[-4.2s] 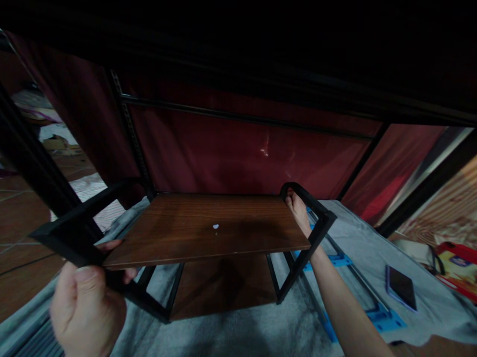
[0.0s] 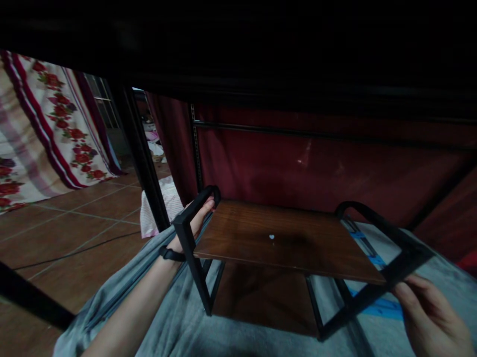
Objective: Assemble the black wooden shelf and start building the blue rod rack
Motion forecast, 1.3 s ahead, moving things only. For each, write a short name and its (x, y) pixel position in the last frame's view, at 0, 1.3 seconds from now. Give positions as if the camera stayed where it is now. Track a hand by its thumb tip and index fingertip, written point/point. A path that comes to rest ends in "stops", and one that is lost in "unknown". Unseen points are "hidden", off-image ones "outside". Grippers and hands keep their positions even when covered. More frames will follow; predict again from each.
right hand: (395, 287)/(390, 279) (393, 280)/(380, 275)

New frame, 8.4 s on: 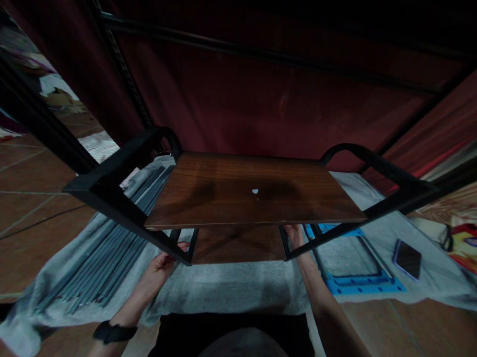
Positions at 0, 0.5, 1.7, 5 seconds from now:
black-framed wooden shelf: (252, 205) (252, 205) (233, 201) (239, 205)

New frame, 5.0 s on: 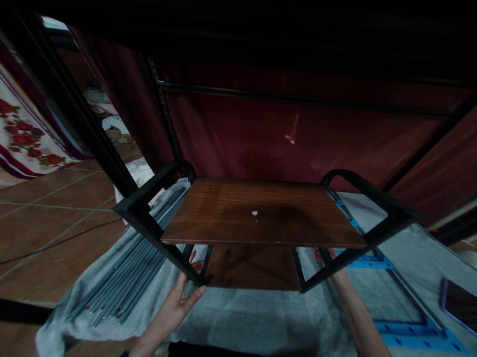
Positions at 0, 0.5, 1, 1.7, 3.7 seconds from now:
black-framed wooden shelf: (255, 226) (255, 226) (274, 227) (271, 224) (263, 222)
left hand: (202, 283)/(196, 256) (197, 279)/(198, 261) (202, 278)/(205, 265) (201, 276)/(204, 268) (203, 285)/(205, 279)

